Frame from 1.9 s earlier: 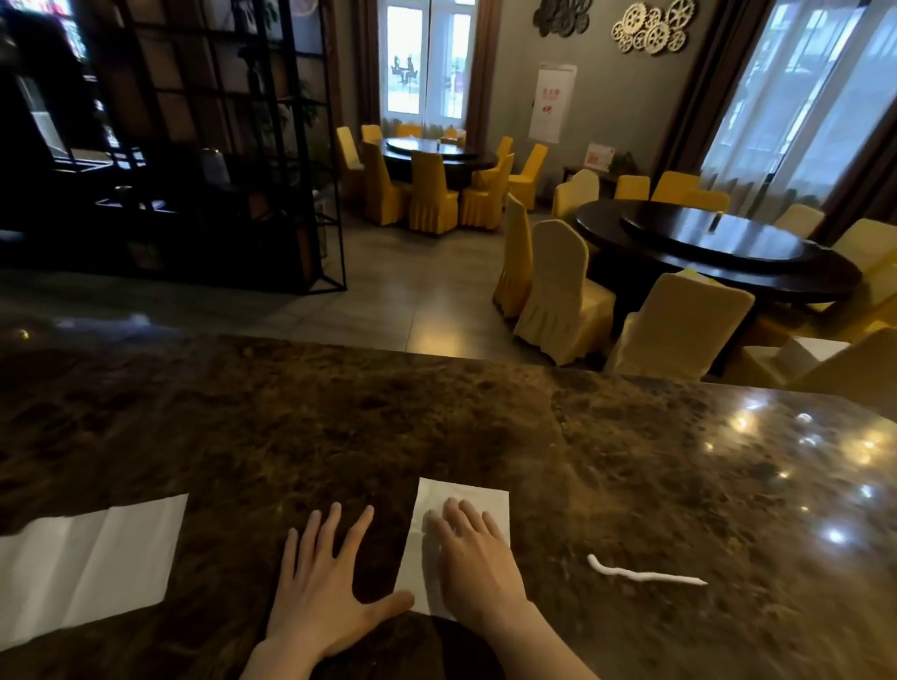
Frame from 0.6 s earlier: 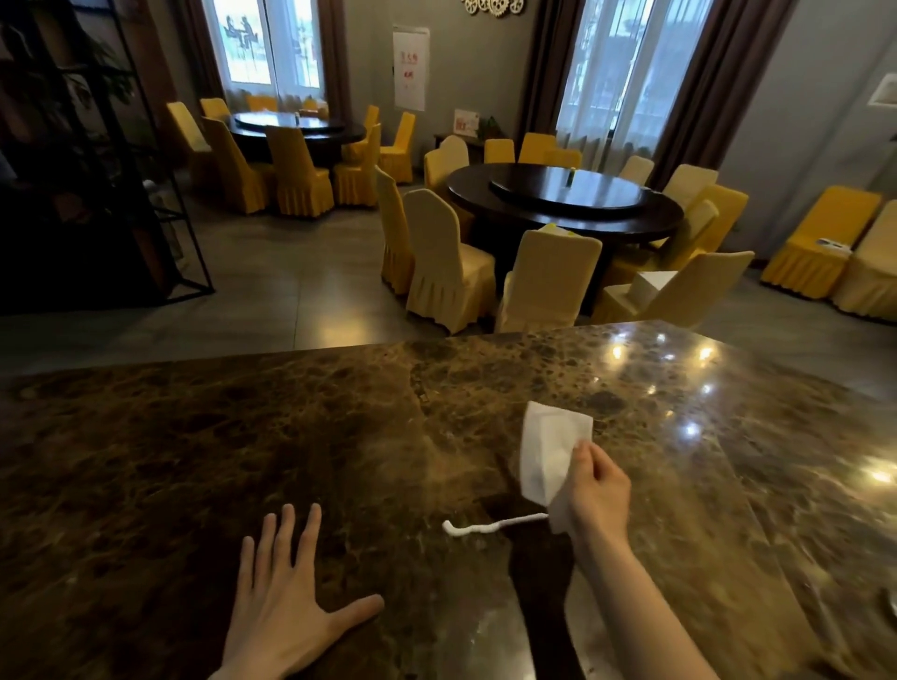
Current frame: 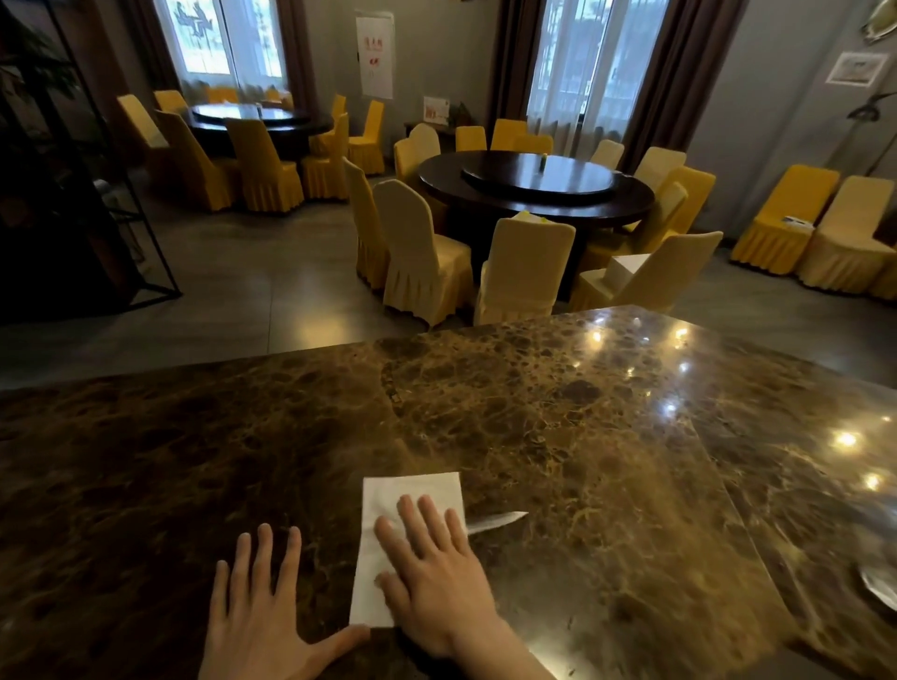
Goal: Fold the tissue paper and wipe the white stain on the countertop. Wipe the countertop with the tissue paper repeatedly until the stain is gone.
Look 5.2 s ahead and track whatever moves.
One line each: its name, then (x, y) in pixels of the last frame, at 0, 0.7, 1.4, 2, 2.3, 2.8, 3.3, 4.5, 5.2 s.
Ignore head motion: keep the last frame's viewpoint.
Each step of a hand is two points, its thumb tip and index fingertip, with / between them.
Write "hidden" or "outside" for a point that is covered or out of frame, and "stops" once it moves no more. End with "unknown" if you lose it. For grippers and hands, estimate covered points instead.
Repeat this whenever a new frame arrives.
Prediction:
white tissue paper: (408, 547) (424, 537) (436, 533) (510, 498) (512, 506) (516, 503) (551, 501) (540, 499) (520, 500)
left hand: (375, 623)/(288, 523) (378, 619)/(291, 523) (381, 617)/(294, 522) (381, 618)/(298, 519) (378, 617)/(300, 520) (378, 618)/(303, 521) (376, 614)/(290, 523) (381, 612)/(303, 517) (356, 624)/(273, 533)
right hand: (382, 567)/(383, 511) (393, 582)/(389, 529) (397, 572)/(403, 512) (471, 528)/(490, 480) (501, 522)/(508, 482) (490, 528)/(495, 481) (520, 513)/(540, 475) (559, 504)/(551, 504) (506, 529)/(483, 487)

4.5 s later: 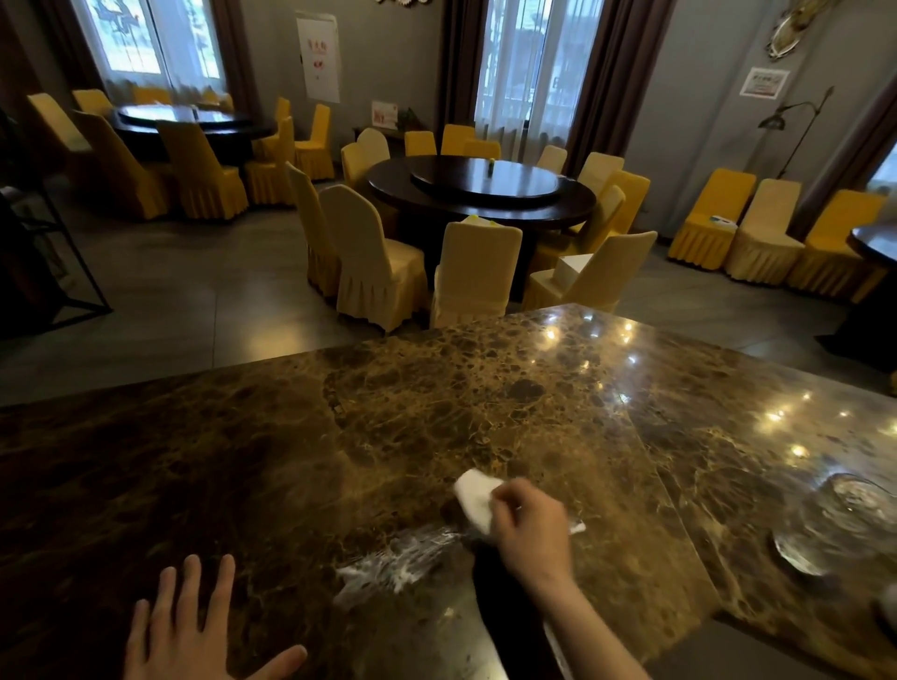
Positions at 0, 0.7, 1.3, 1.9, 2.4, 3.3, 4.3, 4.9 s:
white tissue paper: (481, 501) (462, 503) (483, 517) (498, 520) (565, 495) (441, 549) (521, 490) (399, 547)
left hand: (312, 637)/(232, 543) (289, 651)/(198, 564) (298, 648)/(218, 556) stops
right hand: (500, 504)/(492, 505) (450, 534)/(425, 494) (503, 553)/(484, 537) (504, 560)/(485, 549) (581, 516)/(567, 499) (446, 574)/(445, 566) (528, 516)/(522, 509) (413, 571)/(403, 559)

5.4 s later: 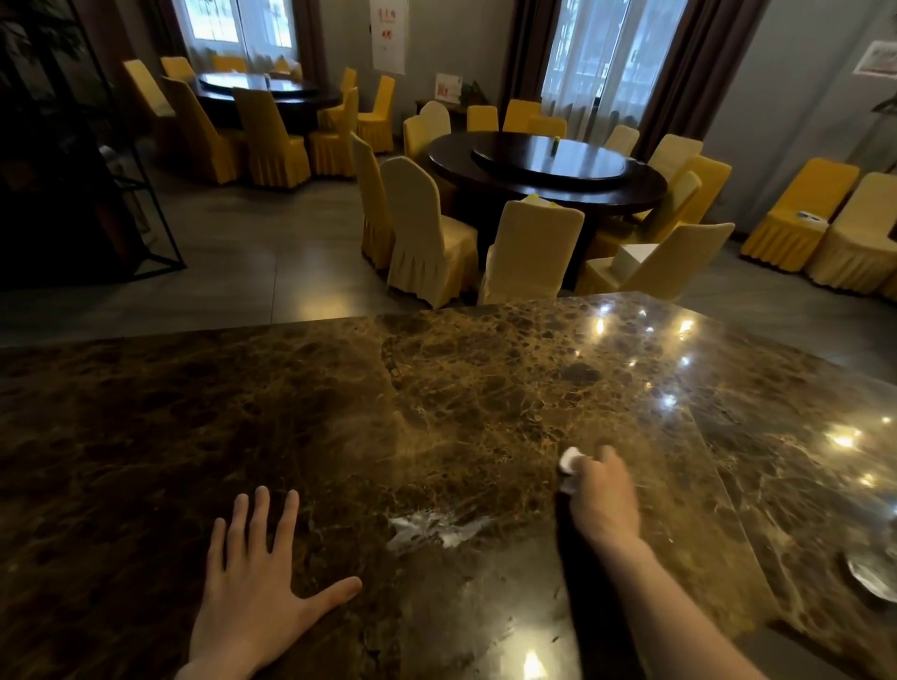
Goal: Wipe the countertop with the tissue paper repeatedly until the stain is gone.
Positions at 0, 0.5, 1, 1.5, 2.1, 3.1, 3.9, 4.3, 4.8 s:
white tissue paper: (572, 465) (587, 458) (490, 479) (489, 485) (574, 485) (528, 486) (427, 533) (444, 513) (378, 533)
right hand: (570, 484)/(576, 478) (601, 465)/(598, 453) (491, 499)/(489, 489) (494, 507)/(487, 494) (583, 511)/(576, 497) (538, 499)/(529, 491) (436, 550)/(421, 545) (448, 539)/(439, 537) (377, 550)/(371, 538)

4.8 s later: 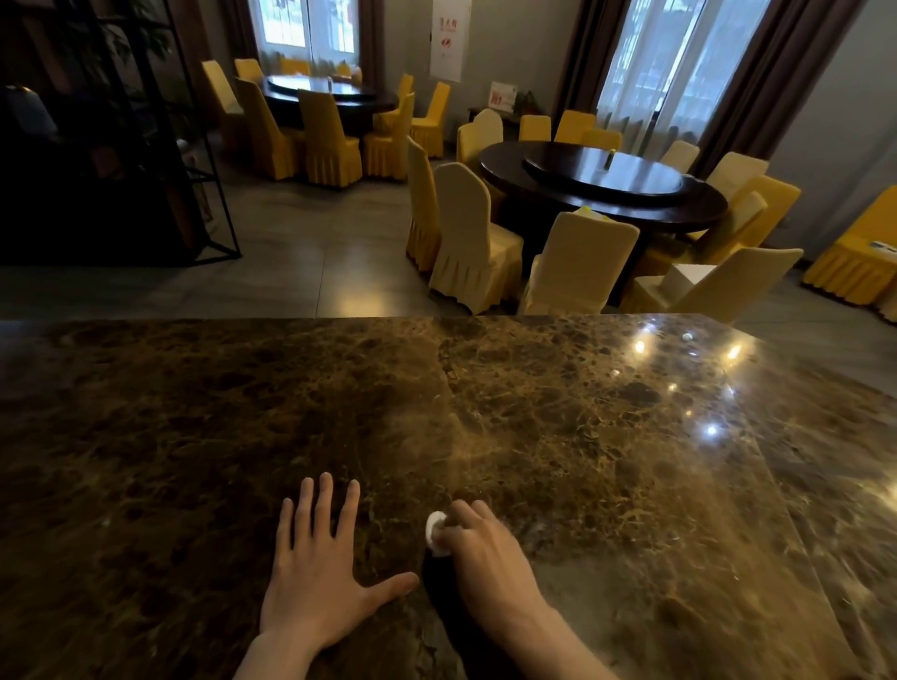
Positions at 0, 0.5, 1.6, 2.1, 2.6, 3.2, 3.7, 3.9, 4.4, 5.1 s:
white tissue paper: (437, 531) (492, 519) (524, 512) (563, 493) (567, 499) (542, 502) (447, 489) (419, 520) (459, 552) (653, 494)
right hand: (436, 548)/(429, 536) (495, 532)/(489, 532) (526, 509)/(525, 503) (571, 495)/(566, 504) (573, 500)/(562, 511) (537, 514)/(527, 521) (451, 492)/(443, 499) (423, 535)/(413, 544) (451, 591)/(452, 577) (659, 503)/(646, 497)

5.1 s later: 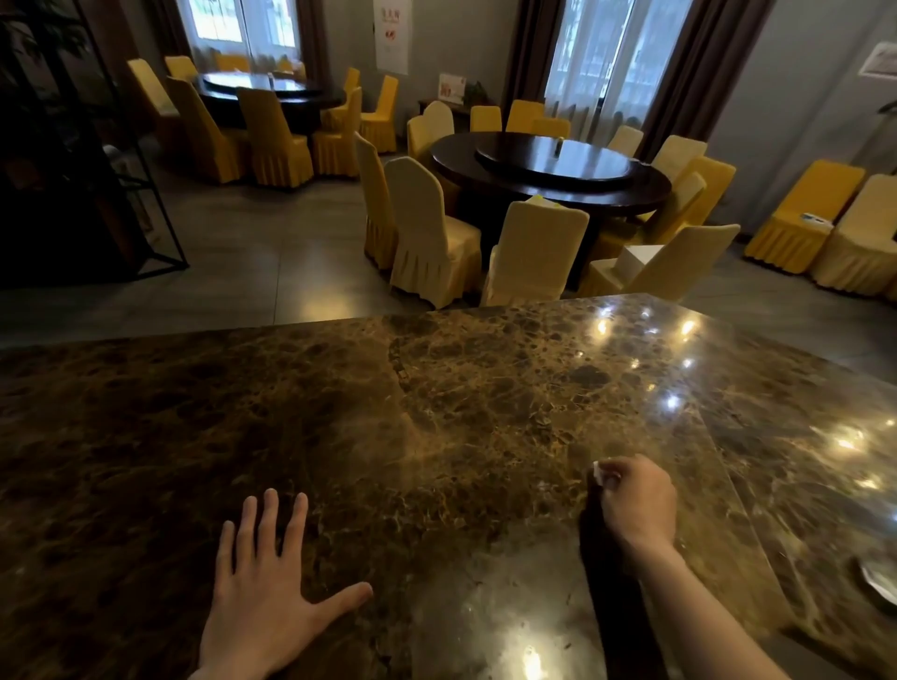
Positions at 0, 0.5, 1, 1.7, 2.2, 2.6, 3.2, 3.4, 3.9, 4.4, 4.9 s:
white tissue paper: (601, 474) (548, 485) (497, 492) (361, 545) (386, 546) (525, 502) (590, 504) (495, 557) (702, 503) (494, 490) (476, 500)
right hand: (607, 482)/(596, 477) (548, 505)/(540, 510) (499, 499)/(491, 508) (372, 568)/(365, 583) (391, 574)/(386, 574) (527, 526)/(527, 535) (594, 522)/(582, 522) (493, 571)/(496, 587) (710, 516)/(704, 507) (497, 510)/(483, 520) (477, 520)/(464, 528)

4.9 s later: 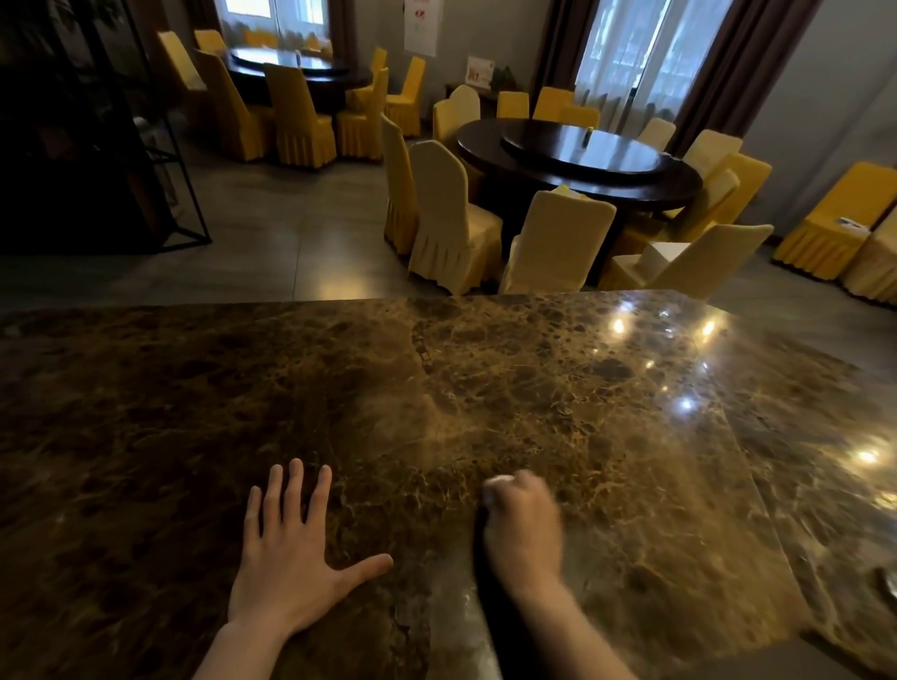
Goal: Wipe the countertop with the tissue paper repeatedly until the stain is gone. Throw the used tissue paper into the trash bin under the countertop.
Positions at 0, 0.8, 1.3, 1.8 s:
white tissue paper: (498, 482) (578, 499) (530, 546) outside
left hand: (387, 555)/(318, 459) (387, 554)/(317, 459) (388, 557)/(316, 462) (408, 594)/(353, 499)
right hand: (497, 503)/(485, 509) (579, 507)/(571, 507) (538, 555)/(524, 543) outside

